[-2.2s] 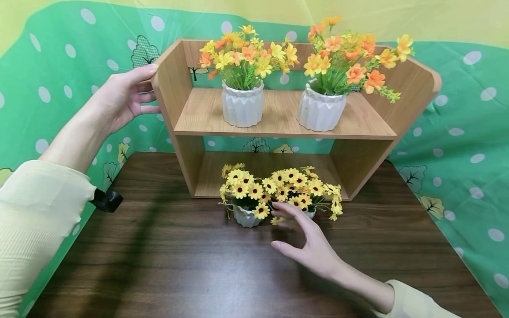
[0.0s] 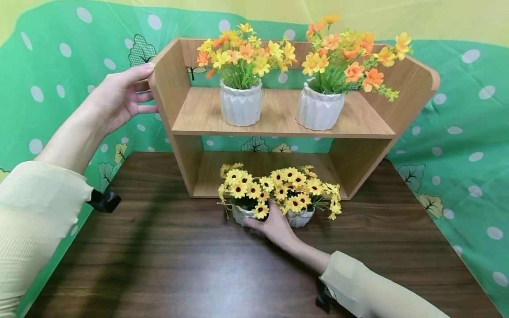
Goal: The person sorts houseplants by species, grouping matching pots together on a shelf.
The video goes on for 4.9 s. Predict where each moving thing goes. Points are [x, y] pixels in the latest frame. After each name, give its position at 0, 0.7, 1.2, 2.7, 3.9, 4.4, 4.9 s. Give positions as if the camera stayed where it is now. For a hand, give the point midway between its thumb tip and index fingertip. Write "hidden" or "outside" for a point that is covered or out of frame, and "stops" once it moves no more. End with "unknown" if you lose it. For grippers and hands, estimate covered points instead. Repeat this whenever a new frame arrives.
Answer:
white pot of yellow daisies: [246, 202] [245, 202] [242, 200] [235, 169] stops
right hand: [266, 207] [263, 206] [260, 203] [243, 171] [248, 172] [250, 172] [249, 177]

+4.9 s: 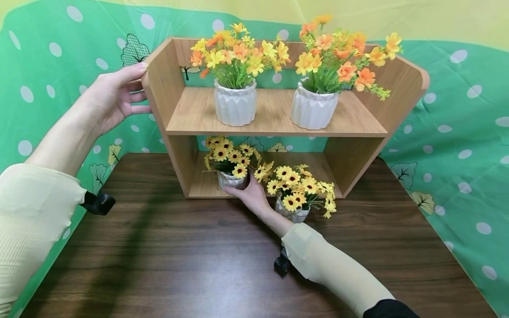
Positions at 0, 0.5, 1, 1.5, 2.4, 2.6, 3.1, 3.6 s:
right hand: [245, 176] [245, 184] [245, 192] [251, 207] [277, 234] [284, 236] [309, 238] [323, 225]

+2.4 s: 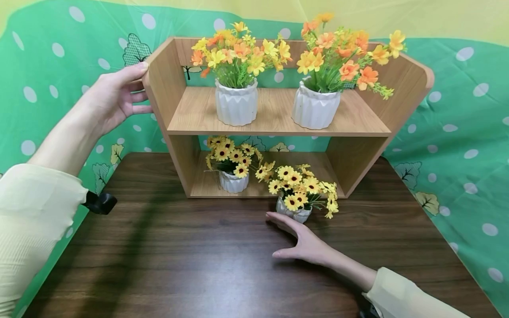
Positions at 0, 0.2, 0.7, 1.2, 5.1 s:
right hand: [278, 234] [285, 236] [310, 238] [325, 226] unknown

